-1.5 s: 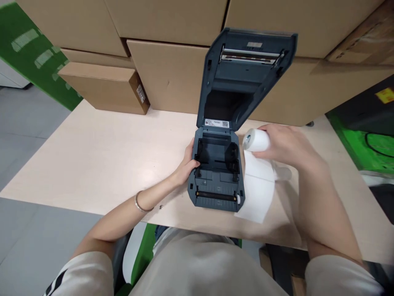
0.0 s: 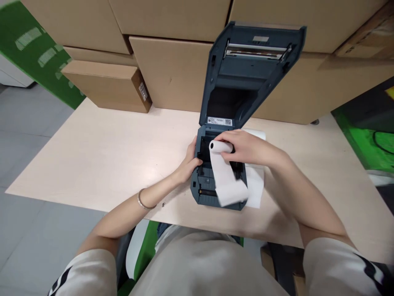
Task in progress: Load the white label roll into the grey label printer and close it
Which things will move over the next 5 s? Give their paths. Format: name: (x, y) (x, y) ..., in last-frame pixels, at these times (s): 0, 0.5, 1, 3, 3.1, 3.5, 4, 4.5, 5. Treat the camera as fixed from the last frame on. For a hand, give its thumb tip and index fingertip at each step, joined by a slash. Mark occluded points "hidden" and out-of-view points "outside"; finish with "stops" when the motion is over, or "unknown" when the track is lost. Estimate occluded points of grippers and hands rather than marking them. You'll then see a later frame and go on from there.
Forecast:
grey label printer lid: (245, 74) (245, 74) (245, 74) (249, 82) (252, 85) (227, 162) (222, 162) (223, 163) (237, 123)
left hand: (202, 161)/(202, 136) (202, 161)/(200, 135) (201, 161)/(201, 134) (217, 216)/(231, 188) (210, 216)/(230, 202) (218, 225)/(238, 286) (210, 221)/(224, 241) (208, 226)/(220, 230) (193, 180)/(194, 157)
right hand: (223, 153)/(214, 145) (224, 167)/(218, 165) (229, 180)/(220, 182) (346, 40)/(253, 52) (358, 50)/(261, 63) (236, 194)/(220, 155) (216, 205)/(193, 179) (214, 206)/(192, 179) (249, 146)/(240, 123)

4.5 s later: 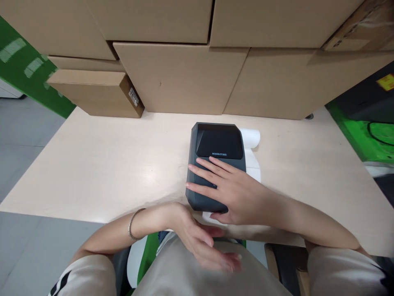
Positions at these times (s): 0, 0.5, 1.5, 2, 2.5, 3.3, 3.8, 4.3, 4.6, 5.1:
grey label printer lid: (219, 166) (226, 128) (234, 75) stops
large white label roll: (251, 138) (251, 138) (251, 138) (251, 138) (251, 138) (249, 142) (234, 156) (212, 149) (212, 152) (214, 154)
small white paper roll: (212, 156) (212, 156) (210, 154) (237, 139) (272, 148) hidden hidden (272, 151) stops
left hand: (206, 232)/(219, 235) (187, 186)/(189, 162) (195, 162)/(197, 141) stops
right hand: (211, 211)/(186, 185) (238, 153)/(220, 135) (208, 157)/(208, 155) (236, 143)/(232, 132) (272, 150)/(268, 144) (252, 149)/(246, 131) (240, 169)/(226, 137) (215, 158)/(204, 140) (212, 160)/(203, 142) (202, 210)/(204, 180)

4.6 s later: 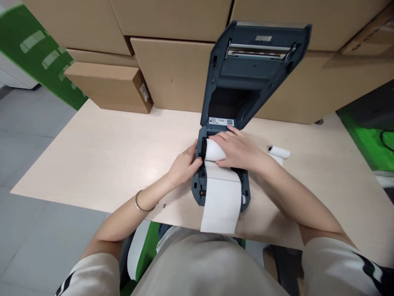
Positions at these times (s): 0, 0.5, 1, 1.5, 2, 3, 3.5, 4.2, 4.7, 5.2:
grey label printer lid: (247, 73) (247, 73) (247, 73) (240, 117) (233, 157) (225, 165) (227, 164) (252, 106) (246, 74) (248, 73)
left hand: (200, 158)/(201, 139) (199, 157)/(202, 138) (203, 157)/(201, 139) (189, 143)/(204, 138) unknown
right hand: (219, 159)/(210, 140) (208, 205)/(211, 177) (221, 198)/(220, 177) unknown

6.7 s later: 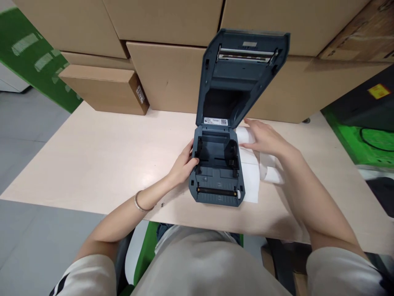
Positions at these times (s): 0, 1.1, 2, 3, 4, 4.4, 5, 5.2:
grey label printer lid: (237, 76) (237, 76) (237, 76) (237, 76) (236, 95) (220, 160) stops
small white paper roll: hidden (230, 152) (214, 152) stops
left hand: (198, 160)/(201, 138) (198, 160)/(200, 138) (200, 160)/(199, 138) (206, 159)/(198, 139) (217, 223)/(241, 240) (214, 235)/(239, 272) (222, 257)/(227, 261) (219, 259)/(222, 263)
right hand: (244, 141)/(243, 123) (231, 156)/(221, 148) (223, 195)/(210, 185) (232, 209)/(223, 202) (284, 83)/(253, 66) (210, 196)/(192, 165) (208, 198)/(189, 172) (209, 199)/(194, 172)

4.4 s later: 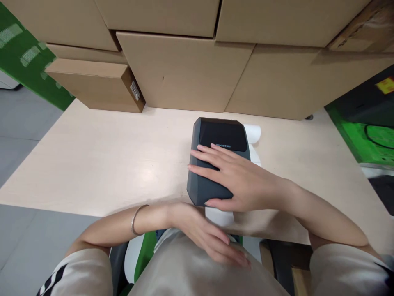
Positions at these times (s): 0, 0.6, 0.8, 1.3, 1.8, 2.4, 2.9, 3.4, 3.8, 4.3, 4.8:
grey label printer lid: (220, 161) (219, 162) (219, 162) (232, 113) (235, 68) (241, 70) stops
small white paper roll: (213, 153) (213, 153) (213, 153) (213, 153) (213, 153) (213, 153) (214, 153) (212, 155) (211, 154) (232, 149) (274, 147)
left hand: (213, 238)/(239, 279) (221, 263)/(227, 267) (218, 265)/(221, 268) (221, 239)/(228, 241) (224, 215)/(232, 199) (218, 212)/(231, 205) (221, 220)/(231, 202) (207, 224)/(226, 188) (204, 158)/(195, 140) (195, 156)/(199, 140) (195, 156)/(199, 141)
right hand: (208, 200)/(189, 168) (207, 201)/(186, 174) (208, 203)/(191, 174) (264, 140)/(251, 111) (241, 39)/(249, 13) (242, 158)/(234, 152) (216, 155)/(212, 151) (215, 153)/(215, 153) (213, 155)/(214, 153) (237, 153)/(232, 148) (271, 148)/(274, 146)

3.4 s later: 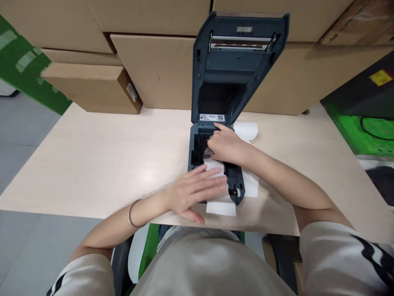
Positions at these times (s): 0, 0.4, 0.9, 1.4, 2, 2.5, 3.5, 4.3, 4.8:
large white label roll: (246, 131) (246, 131) (246, 131) (246, 131) (246, 131) (272, 144) (212, 146) stops
small white paper roll: (210, 153) (209, 152) (229, 146) (272, 143) hidden hidden (271, 147) stops
left hand: (207, 220)/(225, 184) (203, 156)/(193, 139) (194, 155)/(196, 139) (194, 155)/(197, 139) (193, 154)/(196, 138) (192, 155)/(197, 137) (194, 155)/(195, 138) (195, 154)/(197, 138) (196, 155)/(194, 140)
right hand: (213, 151)/(214, 151) (211, 153)/(212, 151) (234, 149)/(229, 145) (269, 144)/(272, 141) (245, 140)/(238, 119) (273, 153)/(262, 134) (214, 155)/(206, 139) (205, 216)/(205, 184) (219, 202)/(212, 180)

